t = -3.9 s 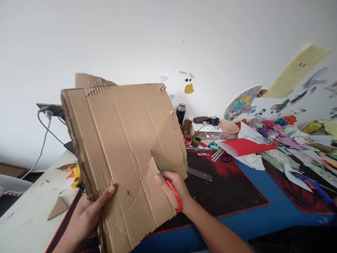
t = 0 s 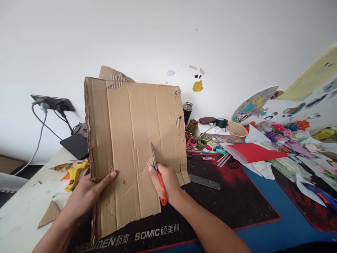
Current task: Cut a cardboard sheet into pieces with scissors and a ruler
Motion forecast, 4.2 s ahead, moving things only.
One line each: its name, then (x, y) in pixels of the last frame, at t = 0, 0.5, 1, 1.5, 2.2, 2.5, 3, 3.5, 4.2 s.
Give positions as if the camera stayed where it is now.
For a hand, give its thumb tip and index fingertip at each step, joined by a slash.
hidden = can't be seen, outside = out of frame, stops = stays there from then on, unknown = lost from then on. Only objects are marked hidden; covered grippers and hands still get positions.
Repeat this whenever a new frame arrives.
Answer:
large brown cardboard sheet: (136, 151) (136, 151) (138, 148) (138, 146) (136, 148) (134, 146) (137, 149) (99, 123) (124, 152)
scissors with red and yellow handles: (159, 176) (158, 175) (161, 174) (161, 168) (160, 169) (159, 170) (159, 166) (162, 192) (205, 179)
left hand: (118, 170)/(117, 173) (119, 170)/(117, 174) (118, 173)/(118, 176) (121, 172)/(121, 173) (121, 170)/(121, 174) (120, 172)/(120, 176) (119, 168)/(119, 170) (89, 160)/(93, 160) (95, 171)/(93, 170)
right hand: (150, 167)/(156, 177) (151, 168)/(156, 178) (148, 171)/(160, 178) (150, 161)/(159, 172) (152, 161)/(154, 171) (152, 162)/(155, 172) (150, 160)/(157, 171) (153, 188)/(153, 196) (202, 170)/(191, 171)

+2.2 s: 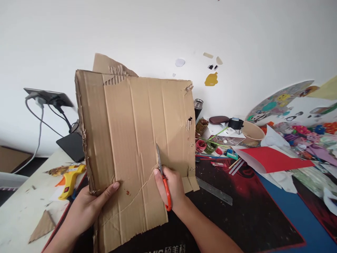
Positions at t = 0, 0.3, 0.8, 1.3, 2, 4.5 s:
large brown cardboard sheet: (138, 153) (136, 150) (139, 155) (94, 125) (122, 164) (96, 149)
scissors with red and yellow handles: (164, 179) (164, 180) (164, 176) (167, 210) (221, 201) (188, 202)
left hand: (120, 182)/(121, 183) (119, 183)/(119, 184) (116, 181)/(119, 179) (82, 171)/(89, 166) (83, 194)/(84, 185) (61, 238)/(71, 184)
right hand: (156, 169)/(158, 181) (156, 170)/(159, 181) (153, 170)/(161, 182) (156, 206)/(156, 211) (219, 192)/(201, 186) (180, 194)/(176, 195)

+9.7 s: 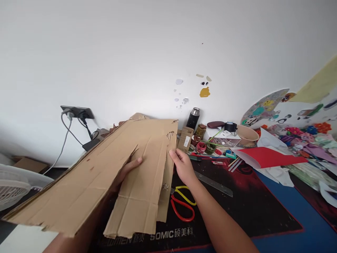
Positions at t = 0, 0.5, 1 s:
left hand: (137, 155)/(132, 144) (145, 158)/(141, 151) (145, 163)/(141, 157)
right hand: (169, 150)/(167, 157) (170, 153)/(164, 157) (169, 157)/(169, 165)

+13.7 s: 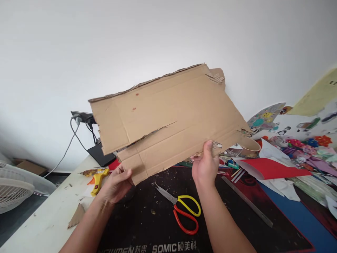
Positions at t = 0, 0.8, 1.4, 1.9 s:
large brown cardboard sheet: (168, 121) (137, 110) (144, 115) (143, 116)
metal ruler: (247, 201) (247, 201) (246, 205) (206, 188)
left hand: (131, 170)/(132, 162) (123, 157)/(124, 146) (130, 157)/(131, 150) (139, 162)/(137, 154)
right hand: (209, 139)/(204, 145) (204, 173)/(202, 171) (235, 194)/(240, 200) (198, 182)/(199, 188)

